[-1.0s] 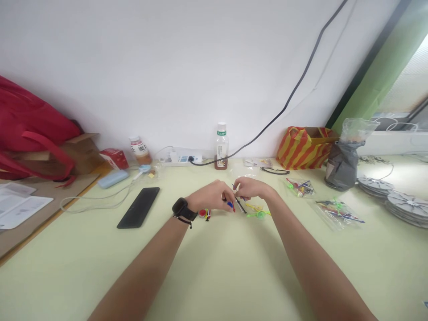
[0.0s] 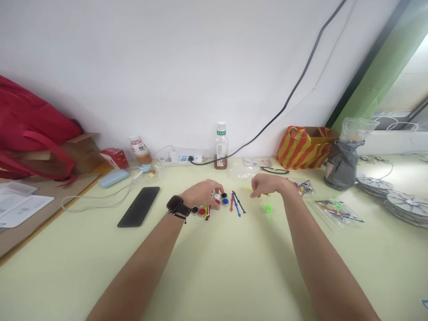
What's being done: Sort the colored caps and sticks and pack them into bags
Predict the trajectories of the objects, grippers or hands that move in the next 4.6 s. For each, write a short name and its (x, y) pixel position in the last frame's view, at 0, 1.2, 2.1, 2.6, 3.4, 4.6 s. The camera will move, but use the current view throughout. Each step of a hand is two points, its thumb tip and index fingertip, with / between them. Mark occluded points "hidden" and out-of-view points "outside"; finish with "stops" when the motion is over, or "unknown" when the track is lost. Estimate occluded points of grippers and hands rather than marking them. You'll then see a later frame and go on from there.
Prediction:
yellow cap: (254, 191) (225, 185) (218, 217) (217, 214) (215, 212) (215, 212)
yellow stick: (248, 190) (230, 172) (244, 202) stops
green cap: (268, 209) (268, 209) (268, 209) (268, 209) (268, 209) (228, 214)
green stick: (268, 211) (268, 211) (268, 211) (268, 211) (268, 211) (250, 194)
left hand: (220, 209)/(223, 195) (232, 192)/(225, 190) (221, 215)/(221, 201) (220, 214)/(220, 201) (226, 209)/(225, 197) (228, 220)/(230, 216)
right hand: (254, 200)/(257, 196) (234, 179)/(233, 176) (227, 203)/(222, 200) (227, 206)/(223, 202) (259, 194)/(264, 196) (249, 196)/(248, 191)

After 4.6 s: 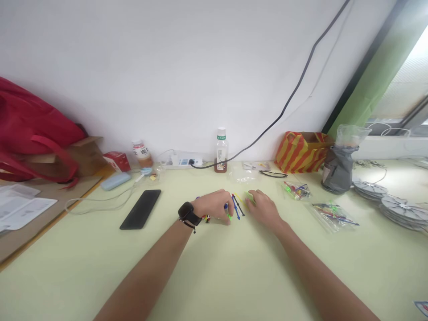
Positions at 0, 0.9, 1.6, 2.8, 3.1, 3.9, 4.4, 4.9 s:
blue stick: (237, 209) (237, 209) (237, 209) (229, 212) (229, 212) (238, 217) stops
yellow stick: (240, 199) (240, 199) hidden (231, 208) stops
green stick: (250, 197) (239, 198) hidden (231, 215) stops
black stick: (239, 207) (243, 207) (244, 208) (230, 206) stops
small clear plastic bag: (297, 191) (297, 191) (297, 191) (297, 191) (297, 191) (299, 190) (270, 198) (267, 201)
left hand: (229, 222)/(231, 218) (229, 211)/(231, 199) (232, 205)/(234, 212) (207, 188)/(207, 189) (210, 199)/(211, 187) (212, 202)/(212, 191) (225, 225)/(232, 207) (235, 229)/(243, 220)
right hand: (249, 199)/(247, 194) (244, 201)/(240, 201) (251, 201)/(249, 204) (234, 212)/(230, 213) (227, 215)/(224, 195) (267, 191)/(274, 186) (276, 187)/(279, 189) (278, 188)/(278, 192)

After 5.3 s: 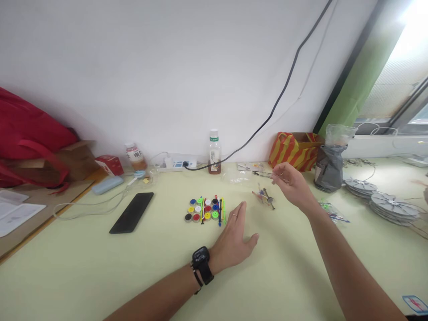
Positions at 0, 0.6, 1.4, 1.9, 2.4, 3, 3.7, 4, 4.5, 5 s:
small clear plastic bag: (265, 189) (287, 185) stops
blue cap: hidden hidden (243, 198) (239, 199) (233, 205) (230, 201) stops
yellow cap: hidden hidden hidden hidden hidden (263, 204) (245, 195) (243, 202) (237, 202) (237, 202)
yellow stick: hidden (257, 203) hidden hidden hidden (263, 205) (247, 194) (252, 195) (253, 205) (253, 205)
black cap: hidden (267, 210) (267, 210) (267, 210) (267, 210) (267, 210) (268, 211) (268, 212) (268, 212) (255, 204)
black stick: hidden (266, 209) (266, 209) (266, 209) (266, 209) (266, 209) hidden hidden hidden (256, 204)
left hand: (256, 237)/(247, 202) (249, 211)/(252, 203) (247, 199)/(247, 199) (242, 202)/(242, 199) (235, 209)/(237, 207) (232, 204)/(234, 205) (248, 202)/(248, 198) (246, 208)/(249, 203) (237, 205)/(236, 201) (243, 202)/(243, 193)
right hand: (271, 175)/(275, 175) (301, 179)/(305, 179) (262, 196)/(256, 195) (241, 200)/(241, 196) (250, 202)/(247, 196) (272, 205)/(268, 203) (248, 199)/(249, 199) (251, 198)/(248, 194) (261, 205)/(264, 204) (260, 207)/(256, 205)

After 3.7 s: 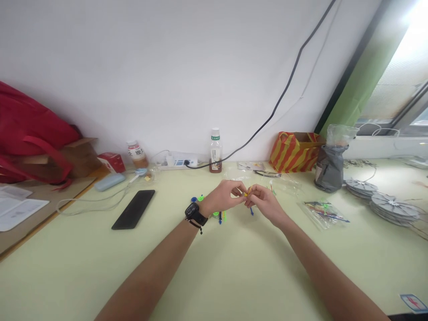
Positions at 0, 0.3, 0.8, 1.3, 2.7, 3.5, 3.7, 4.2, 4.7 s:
yellow cap: (245, 193) (244, 200) (237, 201) (237, 201) (237, 201) hidden hidden hidden hidden
yellow stick: (247, 193) (252, 193) (252, 205) stops
black cap: (268, 210) (268, 211) (268, 211) (256, 202) (232, 206) (232, 208) (232, 208) hidden hidden
white cap: hidden hidden hidden hidden (266, 195) (246, 192) (245, 194) (243, 200) (239, 208)
white stick: hidden hidden hidden hidden (262, 199) (247, 195) (248, 198) (249, 200) (257, 201)
left hand: (248, 200)/(249, 197) (247, 206)/(249, 202) (237, 203)/(236, 200) (244, 200)/(243, 192) (233, 211)/(232, 204) (251, 195)/(249, 193) (250, 198)/(249, 194) (248, 206)/(248, 205) (244, 215)/(244, 215)
right hand: (248, 198)/(249, 198) (251, 197)/(249, 193) (261, 204)/(264, 203) (260, 205)/(257, 203) (268, 195)/(265, 198) (247, 193)/(246, 195) (248, 197)/(247, 194) (251, 205)/(249, 203) (261, 201)/(258, 197)

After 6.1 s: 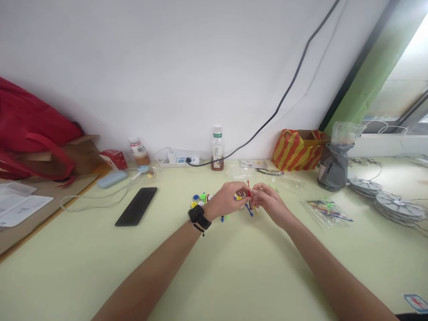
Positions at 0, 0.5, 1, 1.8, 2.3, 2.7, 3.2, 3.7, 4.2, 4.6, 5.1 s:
yellow stick: (254, 204) (254, 204) (254, 204) (254, 204) (254, 204) (254, 204) (254, 204) (253, 216) (248, 214) (244, 212) (244, 212)
black stick: (251, 200) (251, 200) (251, 200) (251, 200) (251, 200) (251, 200) (251, 200) (246, 204) (243, 203) stops
red cap: (249, 193) (245, 199) (237, 218) (233, 212) stops
red stick: (250, 194) (249, 197) (257, 203) (257, 203) (257, 203) (257, 203) (257, 203) (251, 209) (245, 216) stops
green cap: (275, 191) (275, 191) (267, 191) (256, 190) (247, 191) (248, 196) (245, 219) (239, 212) stops
green stick: (273, 190) (273, 190) (267, 191) (258, 192) (248, 192) (251, 193) (257, 199) (253, 202) (248, 205) (243, 207) (243, 207)
left hand: (251, 199)/(254, 196) (249, 206)/(250, 207) (238, 224)/(243, 223) (247, 195)/(248, 187) (250, 196)/(251, 191) (252, 201)/(253, 200) (245, 226)/(246, 223) (242, 218)/(245, 208) (236, 218)/(237, 203) (235, 210)/(235, 195) (232, 202)/(231, 195)
right hand: (250, 193)/(251, 194) (249, 202)/(248, 200) (263, 193)/(261, 195) (258, 188)/(259, 187) (249, 193)/(249, 192) (251, 199)/(253, 200) (259, 197)/(259, 195) (248, 207)/(246, 208) (242, 208)/(241, 209) (264, 193)/(263, 187) (278, 191)/(279, 186)

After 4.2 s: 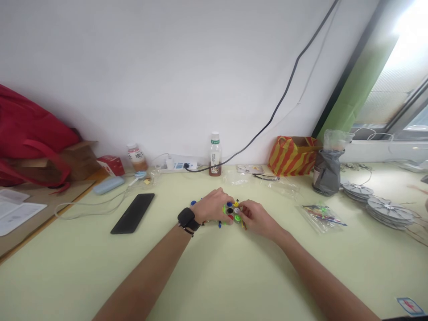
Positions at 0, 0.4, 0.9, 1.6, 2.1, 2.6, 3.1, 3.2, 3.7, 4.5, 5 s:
small clear plastic bag: (286, 189) (286, 189) (281, 185) (284, 185) (246, 179) stops
clear bag of caps and sticks: (323, 218) (323, 218) (323, 218) (323, 218) (323, 218) (308, 225) (304, 223) stops
left hand: (234, 224)/(235, 208) (233, 216)/(233, 201) (229, 208)/(229, 200) (227, 206)/(227, 200) (227, 204)/(227, 198) (249, 217)/(247, 211) (258, 227)/(251, 223) (266, 238)/(260, 234) (281, 268)/(276, 263) (279, 264)/(274, 262) (210, 205)/(212, 194)
right hand: (239, 213)/(238, 214) (261, 198)/(260, 193) (275, 196)/(276, 192) (284, 193)/(282, 195) (281, 191)/(282, 185) (298, 201)/(295, 196) unknown

